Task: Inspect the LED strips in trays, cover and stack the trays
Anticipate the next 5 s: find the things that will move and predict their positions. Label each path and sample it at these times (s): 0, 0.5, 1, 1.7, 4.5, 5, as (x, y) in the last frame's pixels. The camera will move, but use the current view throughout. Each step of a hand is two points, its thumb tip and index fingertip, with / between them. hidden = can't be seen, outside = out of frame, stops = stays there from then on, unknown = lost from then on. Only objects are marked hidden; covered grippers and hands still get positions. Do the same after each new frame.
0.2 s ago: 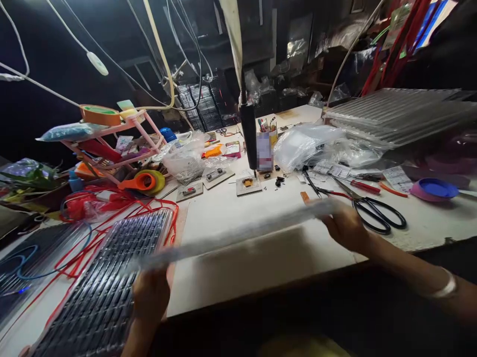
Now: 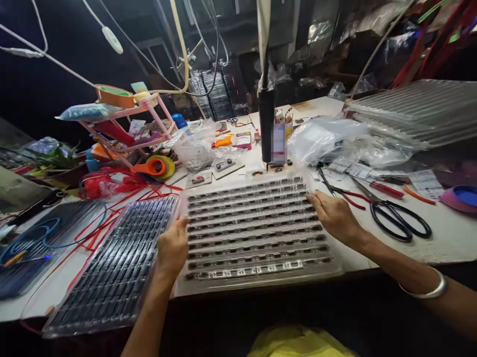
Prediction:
clear tray of black LED strips: (253, 230) (263, 243) (247, 241) (246, 238) (252, 235) (255, 234)
clear ribbed plastic tray cover: (253, 228) (260, 239) (247, 237) (246, 235) (393, 186) (381, 183)
left hand: (185, 222)/(190, 223) (202, 241)/(200, 229) (198, 244)/(197, 231) (197, 244)/(197, 231) (239, 267)/(241, 268) (209, 251)/(211, 246)
right hand: (307, 196)/(308, 203) (308, 220)/(310, 214) (291, 230)/(285, 214) (282, 250)/(275, 221) (442, 231)/(428, 213) (472, 230)/(443, 205)

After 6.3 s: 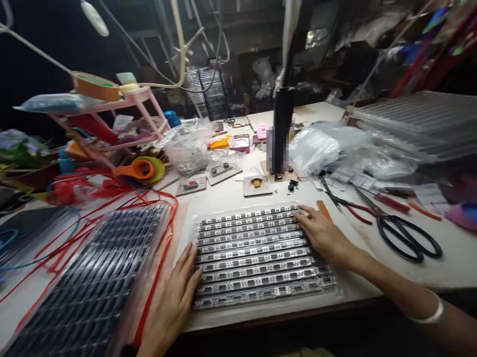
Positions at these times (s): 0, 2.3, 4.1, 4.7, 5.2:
clear ribbed plastic tray cover: (257, 254) (258, 249) hidden (79, 286) (79, 286)
left hand: (197, 270)/(196, 246) (198, 230)/(194, 246) unknown
right hand: (307, 224)/(293, 212) (301, 216)/(312, 231) (325, 234)/(317, 225) (317, 230)/(311, 222) (315, 211)/(317, 207)

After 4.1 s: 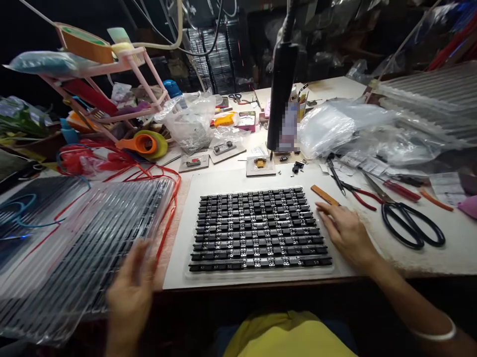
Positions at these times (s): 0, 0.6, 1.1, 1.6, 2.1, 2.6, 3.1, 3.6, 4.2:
orange utility knife: (325, 196) (325, 196) (320, 192) (321, 197) (320, 197) (331, 177) (327, 178) (328, 178) (314, 183)
right hand: (322, 215)/(316, 206) (315, 211)/(310, 204) (315, 194)/(318, 190) (308, 204)/(320, 213) (310, 205)/(321, 213) (322, 180)/(324, 181) (318, 181)/(321, 177) (320, 178)/(328, 179) (311, 183)/(323, 180)

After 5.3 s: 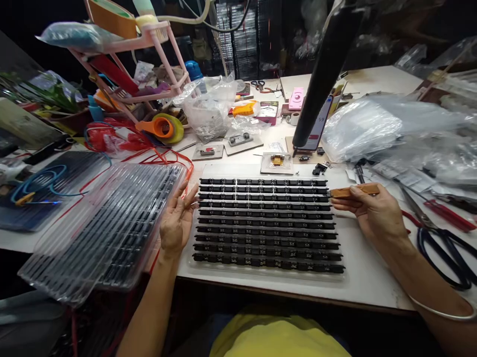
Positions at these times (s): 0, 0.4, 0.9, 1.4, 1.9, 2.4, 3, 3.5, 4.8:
orange utility knife: (353, 191) (354, 190) (359, 189) (348, 193) (337, 207) (328, 218) (327, 219) (329, 221) (331, 222)
left hand: (183, 197)/(186, 182) (184, 196)/(187, 182) (188, 193)/(191, 183) (212, 198)/(211, 189) (320, 281)/(326, 260) (320, 281)/(326, 260) (319, 280)/(327, 260) (318, 277)/(327, 260) (316, 277)/(327, 259)
right hand: (348, 188)/(359, 188) (352, 187)/(361, 187) (358, 182)/(366, 185) (342, 186)/(353, 188) (337, 203)/(324, 185) (319, 217)/(319, 208) (319, 218)/(314, 208) (317, 223)/(319, 212) (325, 216)/(318, 207)

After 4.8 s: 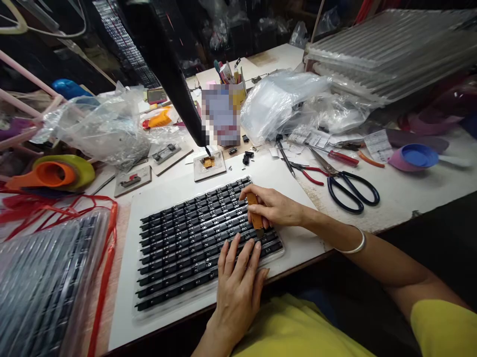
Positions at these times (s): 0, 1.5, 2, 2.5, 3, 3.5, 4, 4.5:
orange utility knife: (255, 211) (263, 176) stops
left hand: (260, 267)/(262, 247) (118, 244)/(130, 230) (82, 257)/(94, 234) (77, 263)/(87, 237) (70, 268)/(93, 237) (70, 269)/(89, 238) (63, 272)/(83, 239) (66, 271)/(84, 240)
right hand: (248, 208)/(241, 202) (258, 172)/(268, 169) (259, 172)/(271, 165) (260, 177)/(269, 168) (260, 176)/(269, 167) (260, 174)/(270, 165) stops

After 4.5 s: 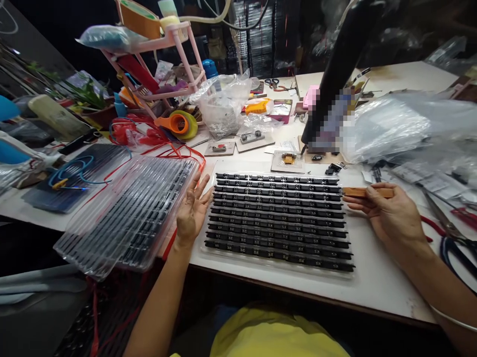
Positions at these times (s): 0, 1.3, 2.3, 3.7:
orange utility knife: (366, 192) (370, 189) (361, 192) (375, 198)
left hand: (190, 189)/(200, 174) (196, 185)/(205, 171) (220, 192)/(218, 176) (225, 254)/(214, 226)
right hand: (363, 189)/(376, 184) (373, 182)/(379, 185) (357, 186)/(369, 185) (368, 190)/(385, 174)

